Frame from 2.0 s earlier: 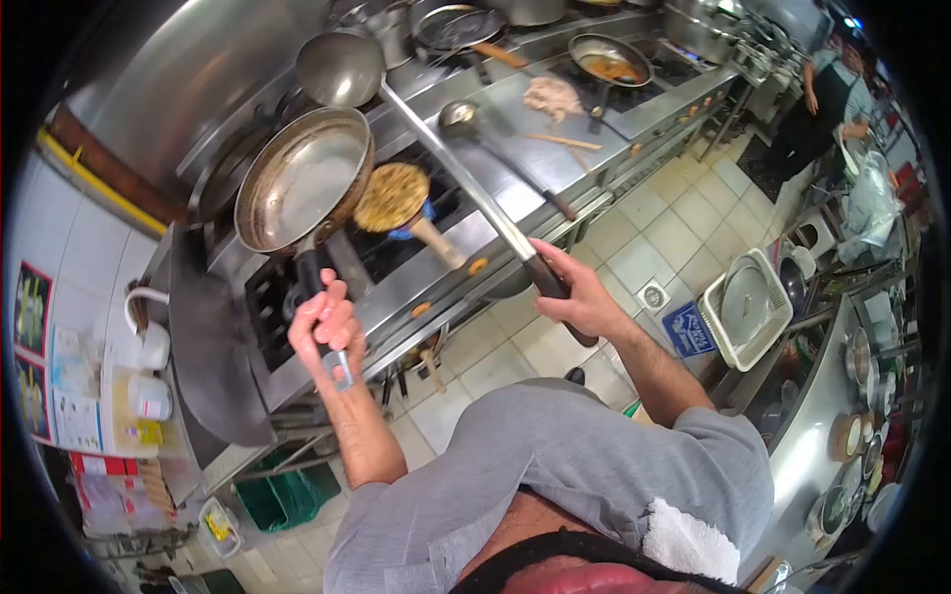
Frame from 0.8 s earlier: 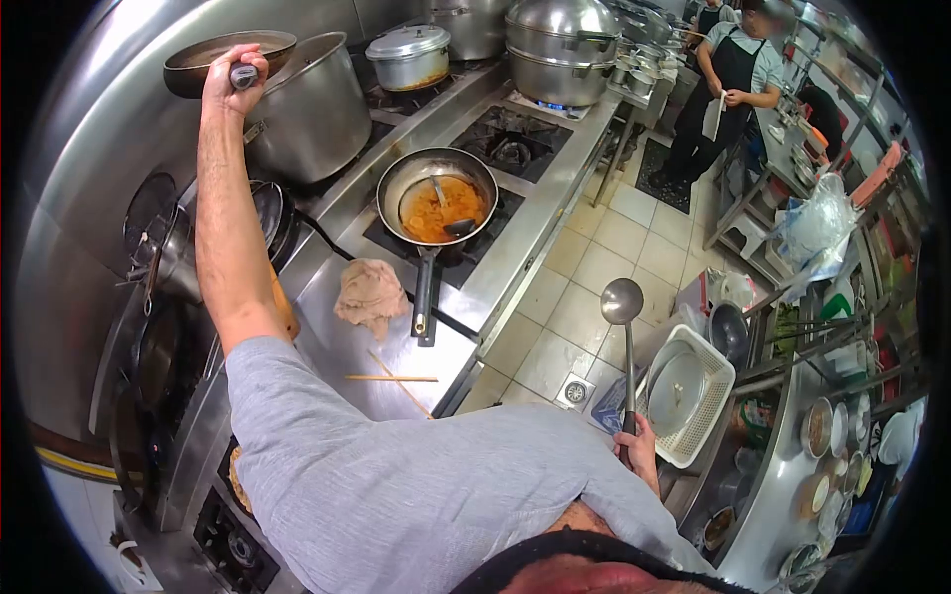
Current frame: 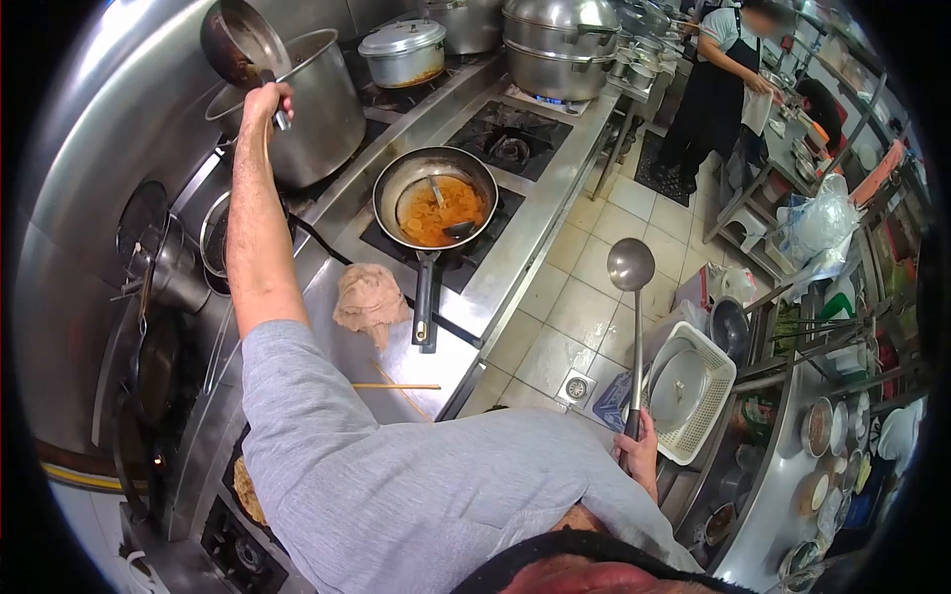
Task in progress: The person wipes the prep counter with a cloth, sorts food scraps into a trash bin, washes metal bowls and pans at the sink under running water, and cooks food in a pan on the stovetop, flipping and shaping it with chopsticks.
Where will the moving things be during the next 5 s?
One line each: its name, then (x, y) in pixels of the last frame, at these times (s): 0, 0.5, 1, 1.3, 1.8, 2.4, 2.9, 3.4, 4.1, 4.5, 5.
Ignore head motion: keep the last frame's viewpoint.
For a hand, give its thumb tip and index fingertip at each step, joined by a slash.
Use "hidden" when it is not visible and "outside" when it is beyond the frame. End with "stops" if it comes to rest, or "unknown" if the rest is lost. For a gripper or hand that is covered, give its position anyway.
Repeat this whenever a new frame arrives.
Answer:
steel frying pan with black handle: (244, 43) (68, 349) hidden hidden hidden outside outside outside outside outside outside
long steel ladle with black handle: (637, 334) (608, 400) outside outside outside outside outside hidden hidden hidden hidden
left hand: (290, 94)/(290, 98) (91, 341)/(96, 347) unknown
right hand: (617, 438)/(638, 408) (632, 524)/(631, 472) outside outside outside outside outside/(149, 588) (155, 554)/(162, 551) (164, 550)/(159, 543) unknown

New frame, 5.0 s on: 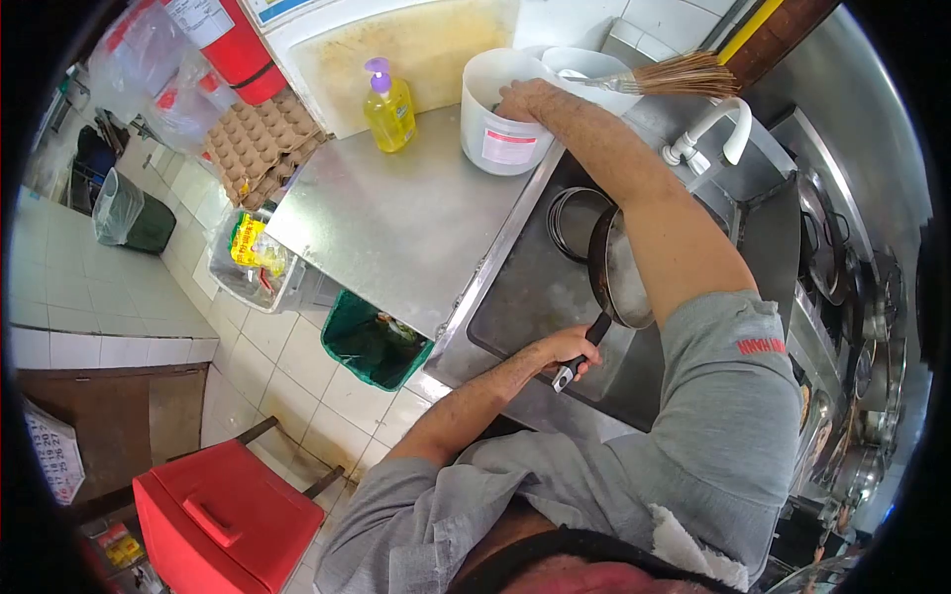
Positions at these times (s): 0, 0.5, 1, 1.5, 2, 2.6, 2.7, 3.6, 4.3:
steel frying pan with black handle: (621, 267) (629, 263) (634, 279) (619, 270) (608, 278) (636, 257) (634, 262) (666, 251) (620, 267)
green scouring pad: (554, 113) (620, 117) (619, 288) (594, 308) (545, 64) (524, 109) stops
left hand: (602, 359)/(596, 349) (602, 352)/(597, 342) (602, 389)/(596, 374) (590, 371)/(582, 357) (594, 366)/(587, 359) (602, 374)/(595, 358) (598, 385)/(592, 368) (631, 336)/(627, 324) (570, 372)/(568, 357)
right hand: (514, 123)/(500, 111) (631, 108)/(640, 110) (628, 280)/(634, 266) (602, 308)/(594, 301) (566, 64)/(570, 50) (627, 247)/(620, 252) (637, 219)/(622, 228) (664, 190)/(661, 187) (650, 215)/(648, 207)

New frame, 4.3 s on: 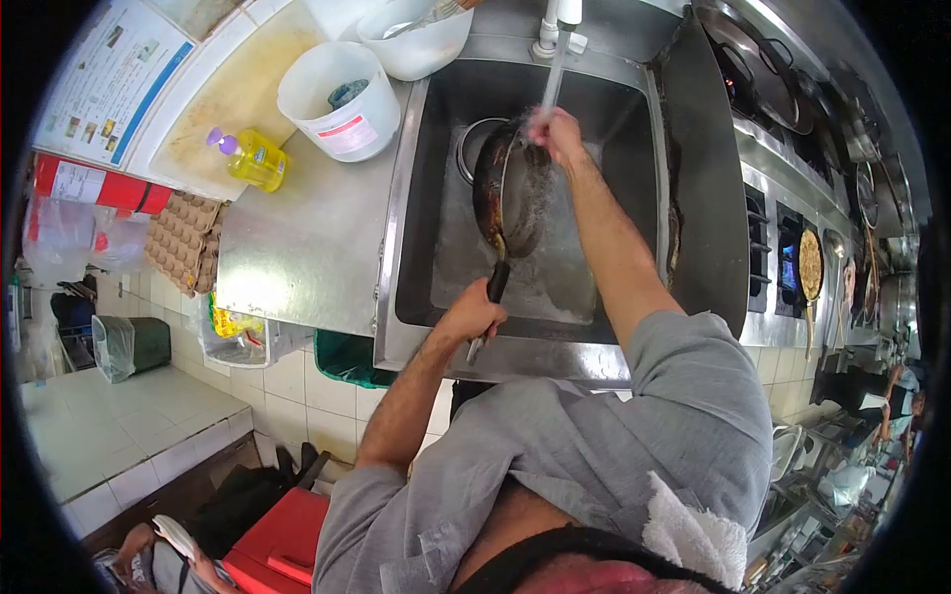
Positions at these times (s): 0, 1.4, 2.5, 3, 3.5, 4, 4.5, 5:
steel frying pan with black handle: (510, 189) (526, 158) (592, 216) (592, 216) hidden hidden hidden hidden
long steel ladle with black handle: hidden (740, 316) (742, 267) (777, 327) (836, 428) (857, 400) (859, 358) (854, 343)
stacked metal bowls: (478, 150) (549, 278) (600, 317) (600, 317) hidden hidden hidden hidden
left hand: (504, 315)/(500, 301) (507, 248)/(502, 243) (588, 269)/(583, 256) (742, 454)/(749, 439) (767, 436)/(770, 428) (799, 418)/(799, 412) (681, 399)/(683, 404) (713, 407)/(712, 406)
right hand: (539, 119)/(535, 112) (580, 268)/(594, 243) (716, 365)/(732, 354) (735, 403)/(739, 391) (778, 485)/(784, 477) (810, 443)/(812, 441) (826, 386)/(829, 382) (826, 366)/(826, 357)

